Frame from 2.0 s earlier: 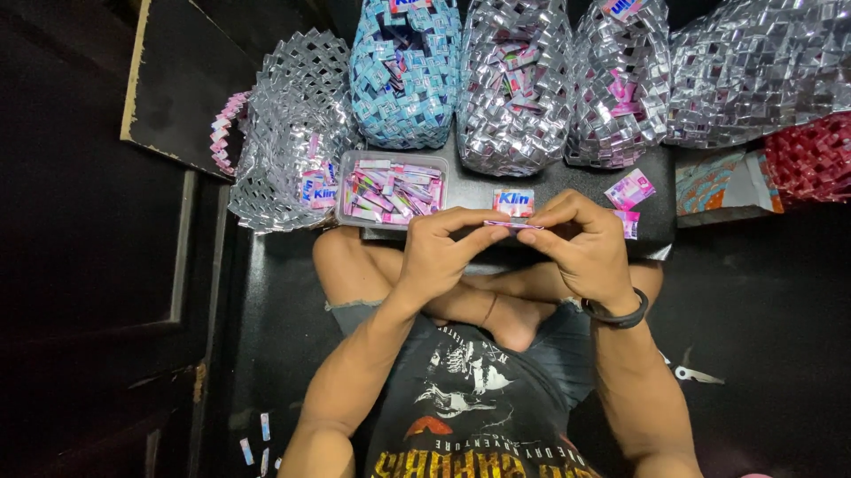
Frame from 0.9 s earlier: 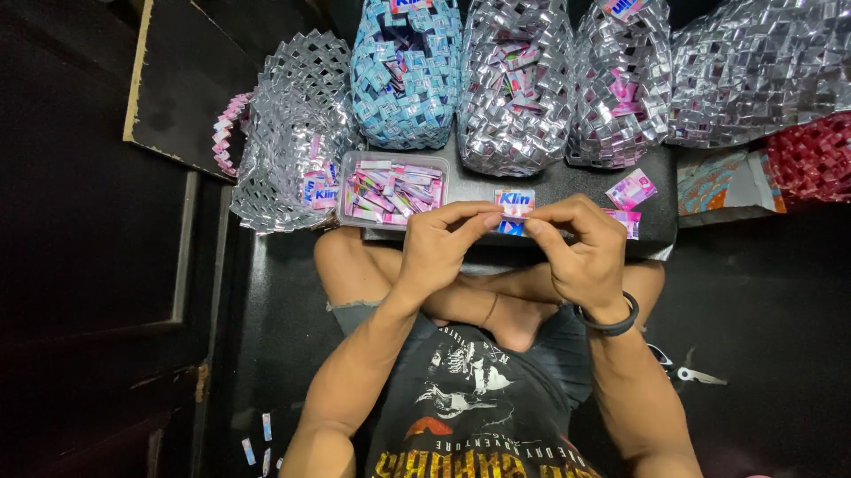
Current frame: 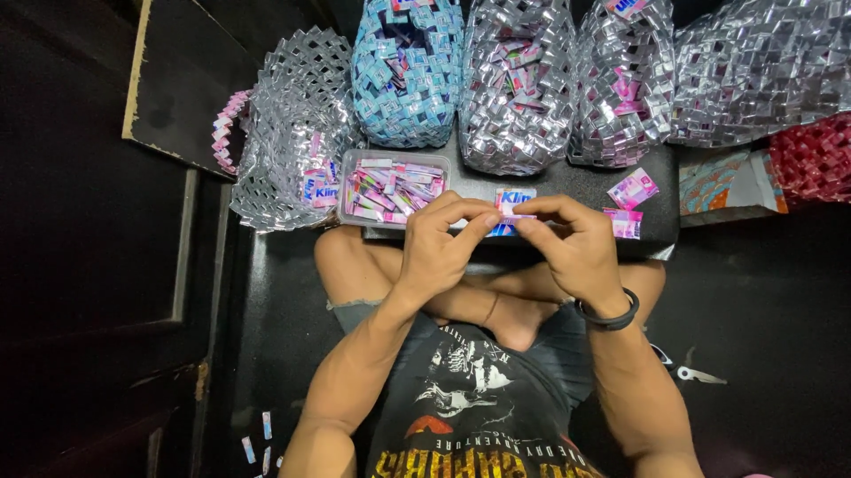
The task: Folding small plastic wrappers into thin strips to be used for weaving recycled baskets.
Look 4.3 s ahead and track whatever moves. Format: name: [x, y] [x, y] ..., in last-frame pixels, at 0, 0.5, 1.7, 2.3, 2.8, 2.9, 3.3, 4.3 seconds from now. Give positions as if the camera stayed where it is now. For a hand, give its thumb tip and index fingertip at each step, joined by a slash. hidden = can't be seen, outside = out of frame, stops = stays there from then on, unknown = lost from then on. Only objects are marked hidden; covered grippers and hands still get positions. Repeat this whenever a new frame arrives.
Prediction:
pink and blue plastic wrapper: [507, 226] [508, 226] [510, 226] [499, 222] [499, 215] [497, 215] [494, 208] [508, 209]
left hand: [496, 217]/[498, 213] [495, 217]/[497, 215] [498, 221]/[499, 216] [486, 216]/[487, 207] [483, 228]/[475, 193] [479, 226]/[475, 201] [491, 206]/[488, 197] [500, 217]/[498, 197]
right hand: [518, 226]/[518, 212] [526, 217]/[524, 216] [527, 213]/[524, 215] [514, 218]/[512, 214] [523, 212]/[520, 200] [516, 215]/[517, 201] [507, 210]/[509, 199] [524, 204]/[527, 207]

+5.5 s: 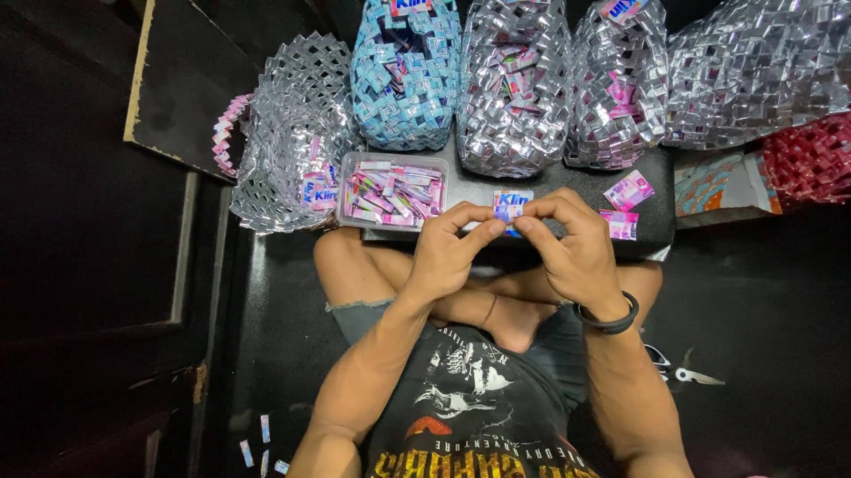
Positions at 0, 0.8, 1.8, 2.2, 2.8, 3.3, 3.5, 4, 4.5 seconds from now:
pink and blue plastic wrapper: [509, 223] [511, 233] [516, 217] [512, 206] [512, 203] [523, 218] [526, 220] [513, 216] [522, 220]
left hand: [502, 227]/[503, 222] [504, 247]/[502, 241] [512, 240]/[506, 232] [507, 228]/[502, 219] [506, 220]/[503, 215] [510, 234]/[510, 227] [511, 236]/[512, 225] [514, 238]/[507, 227] [517, 243]/[515, 234]
right hand: [517, 221]/[520, 218] [508, 244]/[517, 237] [517, 230]/[524, 230] [516, 216]/[522, 209] [517, 220]/[523, 218] [523, 230]/[526, 225] [522, 234]/[531, 226] [521, 234]/[525, 223] [526, 237]/[531, 231]

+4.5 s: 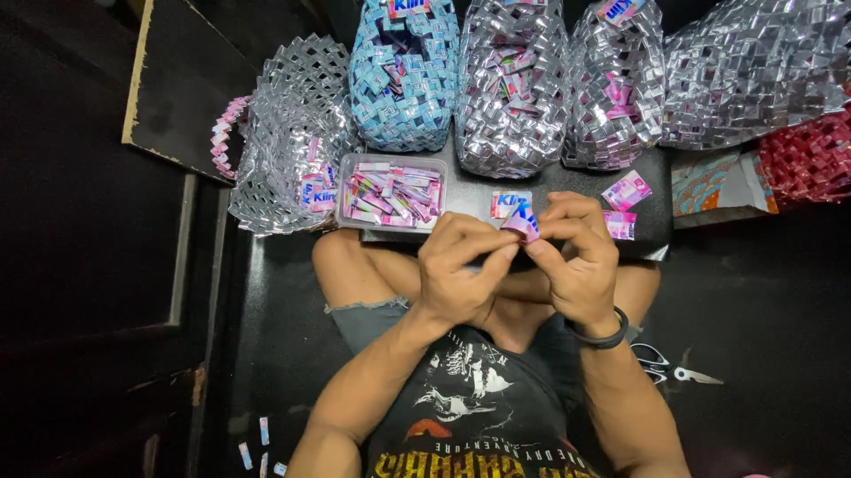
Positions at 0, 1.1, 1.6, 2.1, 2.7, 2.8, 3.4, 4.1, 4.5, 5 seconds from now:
left hand: [517, 245]/[515, 235] [504, 221]/[512, 205] [504, 229]/[506, 214] [504, 229]/[509, 235] [491, 227]/[498, 237] [497, 229]/[505, 237] [500, 223]/[506, 226] [510, 225]/[514, 225] [508, 227]/[513, 224] [512, 224]/[514, 214]
right hand: [526, 238]/[530, 232] [526, 236]/[528, 237] [527, 234]/[529, 234] [529, 233]/[529, 235] [536, 231]/[528, 245] [532, 229]/[519, 238] [528, 228]/[519, 225] [528, 225]/[522, 222] stops

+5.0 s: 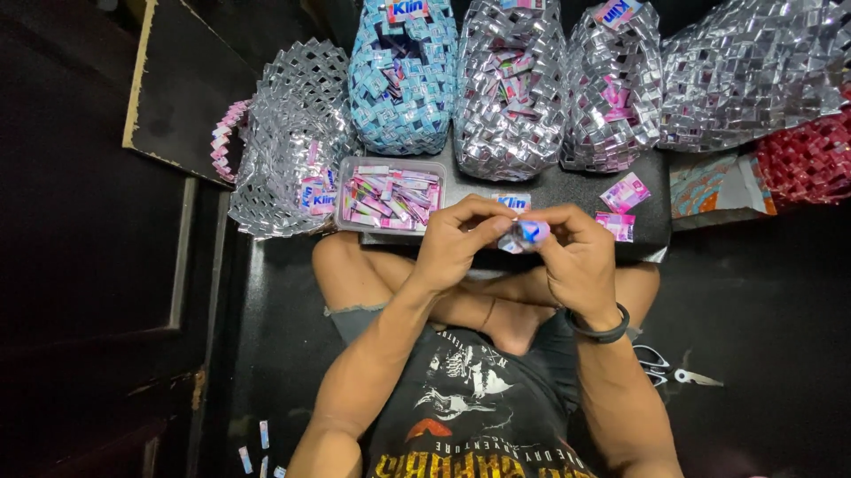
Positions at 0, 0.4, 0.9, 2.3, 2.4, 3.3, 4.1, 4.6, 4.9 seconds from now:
pink and blue plastic wrapper: [524, 235] [519, 236] [502, 244] [510, 242] [508, 248] [520, 230] [512, 228] stops
left hand: [511, 224]/[513, 214] [508, 227]/[508, 216] [508, 227]/[509, 219] [511, 245]/[513, 237] [510, 251]/[512, 242] [514, 250]/[510, 213] [505, 246]/[503, 210] [498, 226]/[504, 212] [492, 213]/[505, 206]
right hand: [525, 228]/[522, 217] [525, 229]/[522, 219] [519, 235]/[523, 229] [515, 245]/[514, 232] [517, 252]/[520, 239] [534, 238]/[530, 235] [523, 242]/[517, 236] [523, 234]/[518, 225] [520, 233]/[516, 224]

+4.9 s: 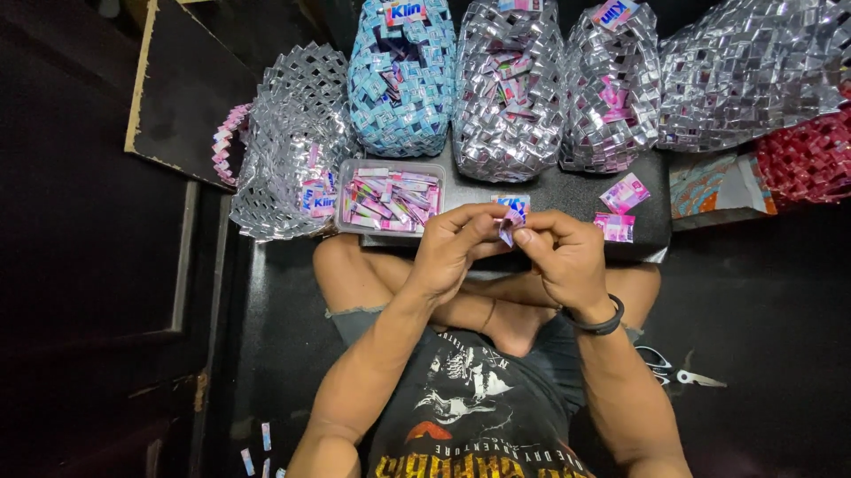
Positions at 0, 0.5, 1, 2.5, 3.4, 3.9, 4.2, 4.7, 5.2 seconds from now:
pink and blue plastic wrapper: [511, 226] [514, 219] [517, 209] [511, 267] [510, 220] [506, 219] [512, 216] stops
left hand: [492, 215]/[505, 207] [506, 219]/[510, 202] [506, 217]/[506, 195] [493, 256]/[489, 268] [512, 226]/[514, 206] [507, 225]/[498, 194] [511, 223]/[500, 195] [504, 221]/[498, 199] [503, 218]/[502, 197]
right hand: [520, 234]/[516, 226] [525, 227]/[517, 226] [523, 224]/[520, 221] [534, 266]/[532, 270] [526, 223]/[522, 216] [524, 223]/[526, 212] [523, 225]/[529, 205] [532, 214]/[531, 190] [521, 219]/[523, 207]

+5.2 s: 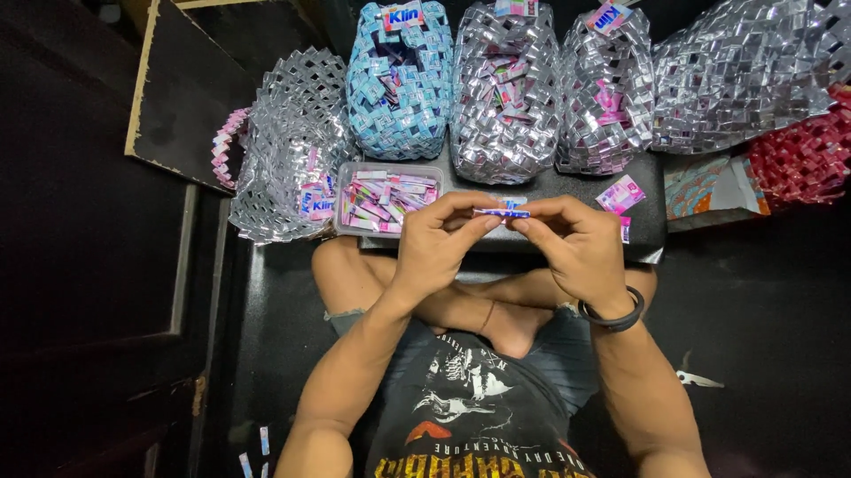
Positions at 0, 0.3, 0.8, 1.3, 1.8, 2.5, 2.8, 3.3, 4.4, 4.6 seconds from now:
pink and blue plastic wrapper: [503, 214] [502, 219] [503, 223] [504, 227] [501, 222] [507, 225] [509, 225] [508, 226] [514, 226] [515, 227]
left hand: [498, 220]/[497, 199] [501, 227]/[501, 205] [501, 230]/[501, 214] [504, 235]/[504, 217] [508, 231]/[504, 217] [504, 231]/[502, 218] [504, 230]/[502, 219] [509, 234]/[505, 221] [502, 228]/[502, 219] [503, 230]/[505, 220]
right hand: [517, 221]/[518, 209] [517, 227]/[517, 213] [521, 228]/[523, 218] [525, 233]/[524, 223] [517, 226]/[518, 209] [530, 226]/[529, 219] [532, 227]/[531, 222] [519, 231]/[522, 216] [513, 233]/[512, 216] [516, 233]/[515, 220]

